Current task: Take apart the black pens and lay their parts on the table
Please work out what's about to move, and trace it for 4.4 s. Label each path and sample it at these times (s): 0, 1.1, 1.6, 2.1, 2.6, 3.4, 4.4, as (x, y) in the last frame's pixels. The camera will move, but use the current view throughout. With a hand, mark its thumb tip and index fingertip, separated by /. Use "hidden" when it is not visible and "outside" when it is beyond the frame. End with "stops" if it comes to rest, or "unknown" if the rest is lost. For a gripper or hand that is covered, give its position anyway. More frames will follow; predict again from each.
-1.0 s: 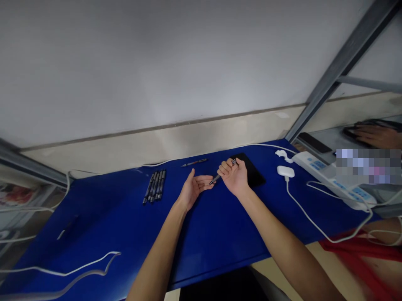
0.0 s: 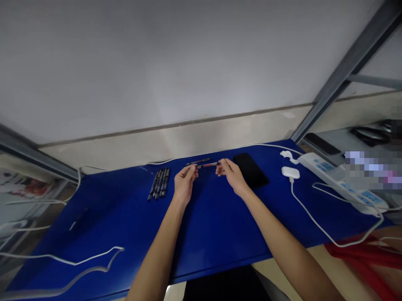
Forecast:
black pen with red ink: (208, 165) (176, 172) (175, 177) (174, 183) stops
black pen with red ink: (199, 161) (199, 161) (202, 169) (208, 177) stops
left hand: (196, 167)/(196, 166) (176, 174)/(175, 172) (170, 175)/(169, 169) (209, 179)/(209, 174) (207, 179)/(207, 180) stops
right hand: (222, 160)/(217, 166) (202, 168)/(199, 160) (210, 170)/(208, 169) (213, 176)/(208, 175) (210, 179)/(209, 182) (211, 177)/(211, 174) (212, 180)/(212, 165)

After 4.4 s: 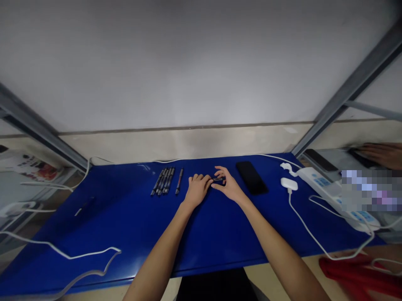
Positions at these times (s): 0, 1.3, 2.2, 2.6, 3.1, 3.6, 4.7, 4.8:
black pen with red ink: (212, 179) (196, 176) (197, 176) (196, 177) (196, 177) (196, 177) hidden hidden
dark pen grip tip: (219, 179) (226, 176) hidden hidden hidden hidden hidden hidden
left hand: (212, 181)/(211, 181) (203, 172)/(201, 182) stops
right hand: (215, 182)/(216, 168) (227, 175)/(224, 174) (221, 174)/(221, 178) (220, 174)/(220, 179) (220, 174)/(221, 177) (221, 174)/(220, 175) (222, 174)/(222, 179) (222, 174)/(222, 180)

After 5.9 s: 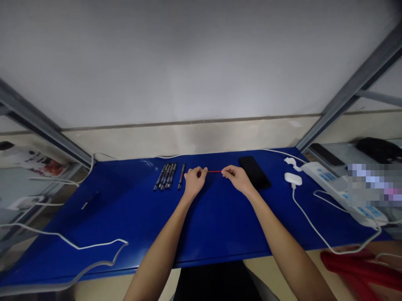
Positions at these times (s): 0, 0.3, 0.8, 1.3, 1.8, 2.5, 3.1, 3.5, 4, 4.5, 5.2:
right hand: (223, 171)/(222, 174) (223, 171)/(223, 176) (222, 172)/(222, 176) (223, 170)/(222, 175) (224, 168)/(223, 173) (224, 166)/(225, 177) (225, 167)/(223, 172) (228, 171)/(227, 172) (230, 163)/(227, 163) stops

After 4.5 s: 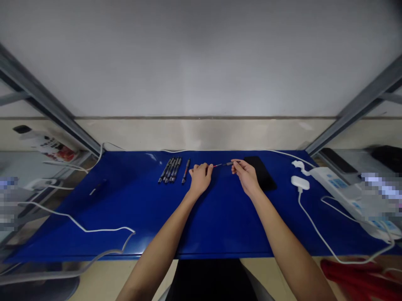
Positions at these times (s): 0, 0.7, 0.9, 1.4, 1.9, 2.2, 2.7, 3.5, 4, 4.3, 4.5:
black pen with red ink: (205, 169) (206, 169) (209, 170) (220, 173) (221, 173) (220, 170) (219, 172) (222, 173) stops
dark pen grip tip: (229, 164) (229, 163) (222, 168) (224, 172) (225, 173) hidden hidden hidden hidden hidden hidden
left hand: (211, 165)/(209, 172) (212, 166)/(210, 173) (215, 168)/(212, 174) (221, 173)/(221, 171) (222, 175)/(223, 173) (221, 173)/(221, 172) (219, 172)/(218, 175) (223, 174)/(222, 173) stops
right hand: (234, 162)/(232, 161) (233, 163)/(231, 161) (227, 167)/(224, 165) (226, 167)/(226, 180) (227, 167)/(228, 178) (224, 170)/(223, 170) (224, 169)/(224, 173) (226, 167)/(229, 178) (225, 168)/(230, 178) (226, 166)/(231, 179) (232, 162)/(232, 176)

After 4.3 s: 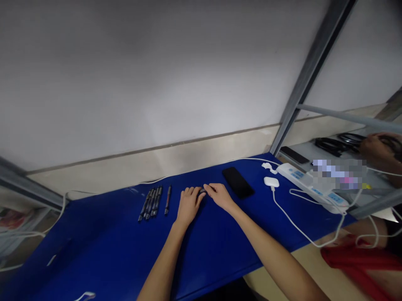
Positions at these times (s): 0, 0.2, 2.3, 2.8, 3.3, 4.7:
black pen with red ink: (202, 190) (203, 189) (202, 188) (196, 182) (190, 183) (209, 187)
left hand: (203, 193)/(203, 190) (202, 192)/(202, 191) (200, 191)/(200, 196) (196, 192)/(196, 188) (193, 186)/(194, 190) (207, 193)/(208, 196)

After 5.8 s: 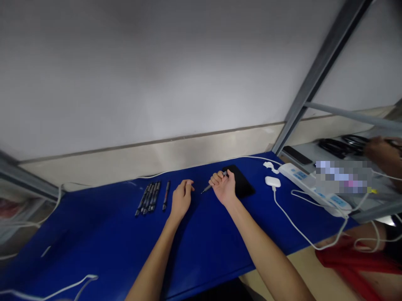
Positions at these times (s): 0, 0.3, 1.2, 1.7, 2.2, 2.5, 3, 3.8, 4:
black pen with red ink: (166, 196) (168, 187) (166, 187) hidden hidden hidden hidden hidden hidden
black pen with red ink: (214, 182) (214, 182) (215, 182) (216, 179) (203, 180) (196, 180) (197, 183) hidden hidden
bunch of black pens: (148, 199) (147, 203) (152, 200) (186, 188) stops
left hand: (190, 183)/(193, 183) (174, 185)/(162, 181) (168, 188)/(160, 180) (197, 190)/(194, 177) (198, 190)/(198, 178) (198, 190)/(198, 178) (192, 187)/(189, 175) (150, 182)/(168, 181) (152, 182)/(169, 181)
right hand: (226, 170)/(225, 180) (227, 170)/(226, 179) (229, 167)/(228, 177) (234, 164)/(227, 171) (213, 172)/(211, 170) (202, 184)/(197, 182) (205, 183)/(199, 182) (189, 205)/(188, 201) (185, 208)/(186, 205)

